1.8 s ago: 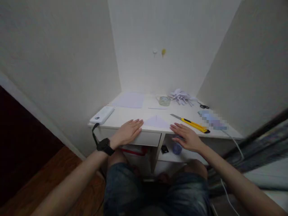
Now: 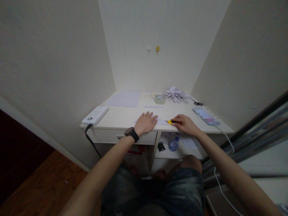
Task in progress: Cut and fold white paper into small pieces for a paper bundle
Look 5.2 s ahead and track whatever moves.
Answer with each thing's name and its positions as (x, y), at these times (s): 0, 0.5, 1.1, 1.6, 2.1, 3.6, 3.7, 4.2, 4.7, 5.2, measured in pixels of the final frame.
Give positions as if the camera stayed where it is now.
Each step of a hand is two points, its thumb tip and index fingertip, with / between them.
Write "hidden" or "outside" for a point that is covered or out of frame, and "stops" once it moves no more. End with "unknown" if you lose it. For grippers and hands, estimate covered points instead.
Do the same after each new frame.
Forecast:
yellow utility knife: (178, 124) (177, 124) (177, 124) (176, 123) (175, 122) (184, 124) (185, 125) (189, 124) (189, 122) (183, 121)
folded white paper: (154, 121) (154, 121) (154, 121) (155, 121) (154, 120) (154, 121) (155, 121) (157, 122) (161, 126) (147, 112)
left hand: (157, 121)/(157, 116) (159, 121)/(156, 116) (161, 121)/(159, 115) (160, 120)/(159, 115) (160, 120)/(158, 114) (159, 120)/(158, 114) (159, 120)/(158, 114) (159, 128)/(156, 118) (158, 127)/(157, 128) (149, 107)/(147, 114)
right hand: (172, 124)/(170, 122) (172, 125)/(169, 122) (164, 120)/(169, 121) (165, 122)/(169, 123) (165, 122)/(169, 123) (176, 125)/(180, 125) (177, 125)/(181, 125) (180, 122)/(183, 123) (179, 121)/(181, 120) (175, 119)/(176, 118)

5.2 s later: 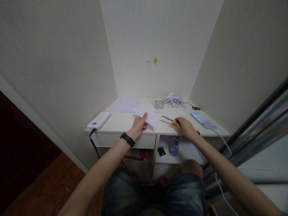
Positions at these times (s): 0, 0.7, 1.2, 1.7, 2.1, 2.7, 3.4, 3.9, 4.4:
yellow utility knife: (181, 125) (176, 125) (173, 125) (170, 124) (171, 126) (171, 125) (170, 124) (171, 124) (177, 124)
folded white paper: (146, 116) (149, 119) (151, 120) (152, 122) (152, 123) (152, 123) hidden hidden (152, 124)
left hand: (148, 112)/(146, 118) (152, 122)/(148, 123) (152, 120)/(151, 118) (154, 122)/(154, 119) (155, 123)/(153, 121) (155, 123)/(156, 118) unknown
right hand: (173, 122)/(174, 122) (168, 123)/(169, 124) (164, 123)/(167, 123) (165, 124)/(162, 124) (166, 126)/(163, 124) (165, 125)/(163, 124) (165, 125)/(163, 124) (166, 125)/(163, 124) (173, 126)/(170, 125)

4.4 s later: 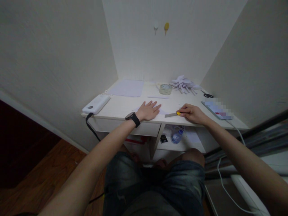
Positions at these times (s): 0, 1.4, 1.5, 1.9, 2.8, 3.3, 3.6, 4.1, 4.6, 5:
yellow utility knife: (185, 113) (196, 110) (196, 110) (196, 109) (164, 89) (160, 86) (160, 87) (166, 85) stops
folded white paper: (156, 111) (153, 109) (154, 110) (158, 111) (156, 111) (155, 111) (153, 103) (156, 98) (153, 99) (152, 98)
left hand: (160, 111)/(161, 105) (153, 112)/(148, 108) (153, 112)/(150, 108) (156, 111)/(156, 107) (147, 111)/(146, 103) (145, 108)/(149, 103) (146, 97)/(151, 97) (146, 85)/(152, 91) (151, 93)/(151, 92) (147, 86)/(147, 88)
right hand: (180, 114)/(176, 113) (158, 106)/(158, 104) (163, 106)/(162, 104) (192, 110)/(197, 110) (158, 97)/(160, 101) (155, 93)/(156, 97) (155, 94)/(155, 97) (159, 93)/(162, 94) stops

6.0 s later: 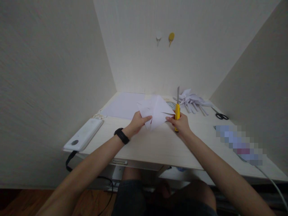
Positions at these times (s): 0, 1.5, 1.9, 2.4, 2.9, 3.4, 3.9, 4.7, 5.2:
yellow utility knife: (178, 110) (179, 111) (178, 112) (176, 111) (172, 114) (171, 116) (180, 110) (175, 112) (174, 114)
folded white paper: (156, 111) (156, 113) (154, 111) (156, 107) (156, 113) (155, 118) (159, 128) (157, 131) (159, 134)
left hand: (153, 117)/(152, 113) (152, 120)/(152, 115) (152, 118)/(149, 110) (153, 112)/(147, 108) (144, 108)/(140, 110) (150, 112)/(148, 104) (155, 122)/(152, 118) (156, 120)/(155, 114) (156, 121)/(157, 121)
right hand: (165, 117)/(170, 114) (169, 115)/(171, 114) (166, 114)/(169, 113) (164, 118)/(168, 115) (162, 123)/(166, 116) (165, 125)/(165, 121) (171, 115)/(173, 115) (167, 122)/(168, 117) (167, 122)/(167, 117)

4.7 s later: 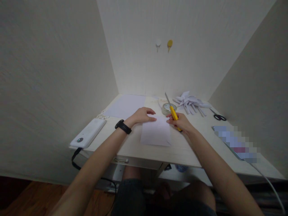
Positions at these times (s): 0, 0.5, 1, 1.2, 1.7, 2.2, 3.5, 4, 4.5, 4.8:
yellow utility knife: (173, 113) (172, 114) (170, 118) (167, 120) (164, 122) (164, 123) (164, 125) (168, 122) (175, 124) (176, 129)
folded white paper: (156, 130) (158, 133) (156, 132) (155, 133) (152, 131) (150, 131) (151, 134) (155, 129) (158, 133) (155, 131)
left hand: (156, 120)/(155, 115) (155, 122)/(157, 121) (156, 123)/(158, 121) (156, 124)/(159, 122) (149, 120)/(147, 115) (143, 131)/(143, 121) (138, 133)/(139, 130) (155, 137)/(155, 132) (152, 141)/(157, 141) (142, 128)/(139, 119)
right hand: (166, 122)/(167, 118) (166, 122)/(166, 118) (163, 123)/(163, 122) (162, 127)/(161, 125) (161, 128)/(161, 127) (160, 128)/(160, 126) (156, 133)/(159, 131) (161, 134)/(161, 129) (166, 135)/(167, 130) (167, 135)/(167, 134)

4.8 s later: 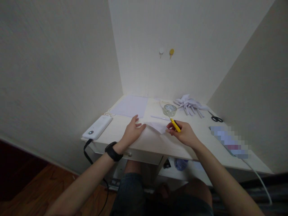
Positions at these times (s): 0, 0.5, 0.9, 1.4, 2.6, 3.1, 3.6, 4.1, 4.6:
yellow utility knife: (175, 125) (174, 121) (174, 117) (173, 108) (191, 131) (188, 123) (198, 119) (204, 128) (208, 133)
folded white paper: (157, 127) (158, 125) (163, 132) (164, 129) (160, 128) stops
left hand: (145, 124)/(142, 117) (149, 119)/(147, 109) (155, 134)/(160, 115) (164, 130)/(163, 131) (167, 134)/(167, 131) (170, 128)/(169, 128) (176, 129)/(175, 130) (165, 137)/(167, 136) (163, 135)/(172, 138)
right hand: (167, 130)/(168, 129) (161, 127)/(163, 124) (162, 126)/(164, 121) (162, 117)/(164, 115) (188, 135)/(189, 122) (196, 127)/(191, 114) (180, 119)/(177, 119) (188, 129)/(189, 125) (184, 134)/(185, 132)

